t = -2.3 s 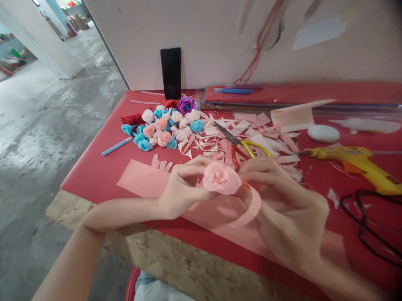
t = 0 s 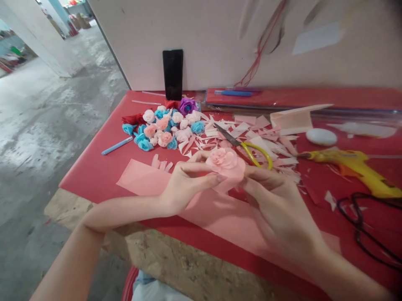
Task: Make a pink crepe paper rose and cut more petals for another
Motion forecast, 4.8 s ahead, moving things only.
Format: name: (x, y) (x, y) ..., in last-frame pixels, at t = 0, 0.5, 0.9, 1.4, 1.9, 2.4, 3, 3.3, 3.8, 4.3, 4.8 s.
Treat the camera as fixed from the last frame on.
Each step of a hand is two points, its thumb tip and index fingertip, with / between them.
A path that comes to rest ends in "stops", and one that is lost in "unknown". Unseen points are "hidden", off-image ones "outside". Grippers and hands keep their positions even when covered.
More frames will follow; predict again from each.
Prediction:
pink crepe paper rose: (225, 164) (235, 169) (235, 174) (231, 170) (231, 166) (235, 171) (229, 168) (228, 165) (231, 163) (231, 161) (228, 163)
left hand: (227, 179)/(226, 175) (234, 185)/(233, 182) (237, 193)/(235, 189) (235, 183)/(230, 183) (235, 181)/(236, 186) (238, 187)/(234, 190) (235, 186)/(232, 184) (231, 181)/(230, 183) (232, 175)/(225, 182) (231, 170)/(230, 194) (235, 174)/(230, 180)

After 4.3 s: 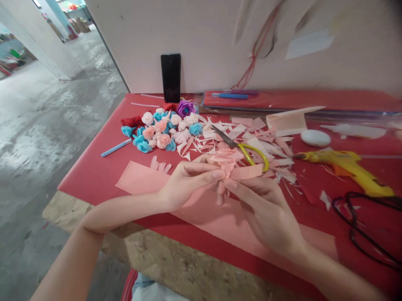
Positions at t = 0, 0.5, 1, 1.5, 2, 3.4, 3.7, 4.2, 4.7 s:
pink crepe paper rose: (226, 162) (224, 164) (226, 165) (226, 162) (228, 165) (225, 165) (224, 169) (222, 169) (220, 172)
left hand: (226, 171)/(226, 194) (230, 175)/(225, 181) (230, 176)/(227, 187) (228, 173)/(228, 185) (228, 177)/(228, 192) (220, 177)/(221, 174) (224, 177)/(224, 181) (227, 181)/(221, 181) (229, 185)/(214, 179)
right hand: (222, 182)/(220, 200) (217, 185)/(212, 191) (220, 184)/(217, 204) (222, 182)/(217, 200) (218, 185)/(215, 208) (231, 182)/(229, 185) (236, 183)/(231, 190) (232, 184)/(228, 193) (233, 190)/(229, 196)

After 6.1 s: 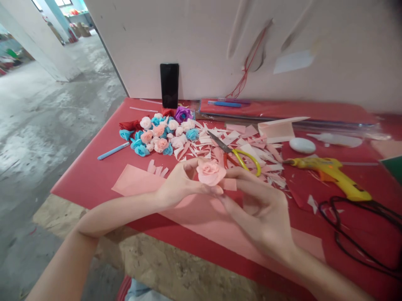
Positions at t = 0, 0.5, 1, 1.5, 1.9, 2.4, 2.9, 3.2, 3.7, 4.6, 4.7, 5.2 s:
pink crepe paper rose: (211, 173) (211, 177) (223, 167) (224, 169) (219, 166) (217, 169) (222, 169) (223, 172) (221, 173) (214, 173) (215, 173) (218, 170)
left hand: (228, 196)/(212, 175) (228, 197)/(212, 175) (221, 178)/(222, 180) (222, 182)/(225, 182) (219, 178)/(222, 179) (221, 182)/(217, 176) (224, 182)/(225, 186) (224, 184)/(226, 190) (223, 184)/(218, 187) (222, 184)/(222, 180) (224, 182)/(222, 181) (222, 180)/(220, 192)
right hand: (219, 194)/(213, 193) (219, 191)/(213, 191) (218, 183)/(222, 188) (219, 187)/(228, 192) (213, 186)/(215, 190) (218, 186)/(214, 193) (219, 186)/(225, 207) (221, 188)/(229, 206) (217, 189)/(225, 203) (219, 185)/(227, 207) (218, 186)/(224, 207) (217, 190)/(211, 198)

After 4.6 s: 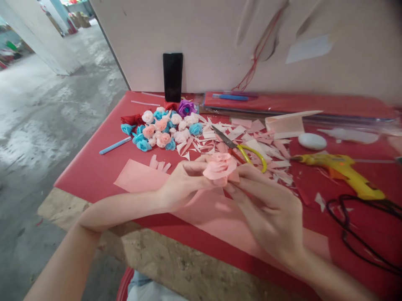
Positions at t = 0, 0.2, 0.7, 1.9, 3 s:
pink crepe paper rose: (220, 168) (222, 168) (225, 166) (225, 163) (216, 151)
left hand: (230, 180)/(229, 176) (233, 179)/(229, 177) (230, 176)/(227, 189) (228, 176)/(227, 184) (222, 160)/(220, 178)
right hand: (226, 182)/(234, 204) (224, 182)/(231, 204) (223, 186)/(217, 194) (223, 181)/(215, 192) (303, 154)/(301, 154)

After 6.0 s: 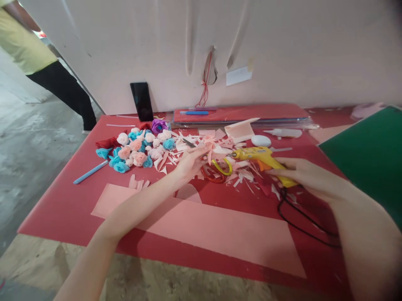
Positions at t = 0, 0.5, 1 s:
pink crepe paper rose: (209, 144) (208, 140) (205, 133)
yellow hot glue gun: (261, 159) (266, 158) (276, 148)
left hand: (211, 146)/(212, 152) (209, 142)/(211, 146) (208, 137)/(208, 139)
right hand: (262, 174)/(262, 167) (264, 172)/(265, 166) (271, 163)/(271, 159)

